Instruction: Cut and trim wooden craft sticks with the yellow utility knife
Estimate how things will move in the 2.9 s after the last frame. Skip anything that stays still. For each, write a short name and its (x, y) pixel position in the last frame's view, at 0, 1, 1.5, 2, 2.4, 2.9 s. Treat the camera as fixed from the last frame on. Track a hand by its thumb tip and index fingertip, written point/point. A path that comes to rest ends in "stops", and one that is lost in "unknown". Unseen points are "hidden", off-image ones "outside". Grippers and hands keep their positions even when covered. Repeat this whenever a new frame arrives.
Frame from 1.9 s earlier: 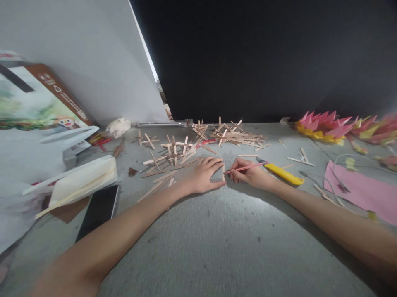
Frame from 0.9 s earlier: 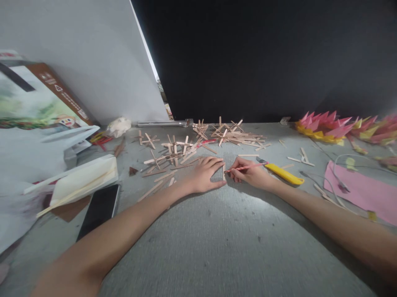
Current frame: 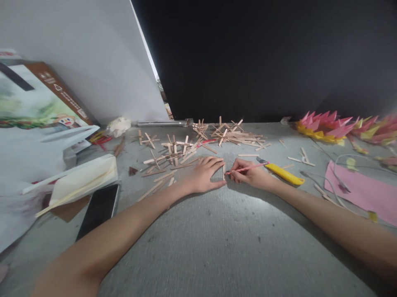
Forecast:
red pencil: (246, 167) (251, 163) (251, 163) (241, 175) (229, 184) (229, 184)
left hand: (227, 184)/(228, 165) (226, 184)/(225, 161) (223, 180)/(225, 157) stops
right hand: (229, 173)/(235, 176) (234, 162)/(236, 165) (235, 163)/(235, 165) (234, 167)/(227, 163) (234, 169)/(224, 169) (237, 173)/(225, 175)

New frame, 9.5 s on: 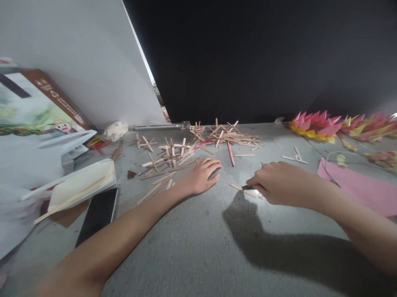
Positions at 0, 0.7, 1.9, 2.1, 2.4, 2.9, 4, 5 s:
yellow utility knife: (250, 187) (249, 185) (222, 167) (221, 167) (221, 168) (219, 170) stops
short wooden craft stick: hidden (205, 176) (202, 155) (203, 155) (206, 157) (206, 158) (204, 157) (202, 157)
wooden craft stick: (242, 189) (240, 189) (279, 166) stops
left hand: (219, 175)/(223, 169) (205, 161)/(208, 153) (209, 163)/(207, 149) (209, 164)/(207, 149) (209, 166)/(211, 154) (210, 170)/(211, 158) (210, 171)/(209, 159) (209, 167)/(208, 158)
right hand: (264, 184)/(261, 193) (258, 177)/(255, 186) (230, 177)/(219, 163) (230, 178)/(219, 163) (232, 181)/(220, 165) (229, 185)/(217, 166) (226, 181)/(213, 164) (221, 183)/(211, 164)

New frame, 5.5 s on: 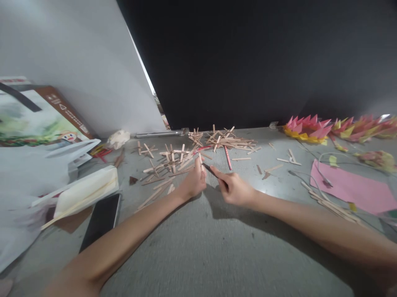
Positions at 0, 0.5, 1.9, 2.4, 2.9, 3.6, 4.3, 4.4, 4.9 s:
yellow utility knife: (215, 173) (215, 173) (219, 174) (220, 174) (221, 175) (223, 175) (225, 175) stops
left hand: (207, 171)/(206, 162) (208, 171)/(207, 162) (204, 162)/(204, 157) (204, 162)/(204, 160) (205, 163)/(205, 158) (206, 166)/(203, 154) (207, 167)/(205, 155) stops
right hand: (220, 184)/(210, 168) (221, 186)/(211, 168) (220, 183)/(211, 169) (221, 182)/(211, 167) (220, 182)/(212, 168) (221, 180)/(214, 170) (223, 179)/(216, 172) stops

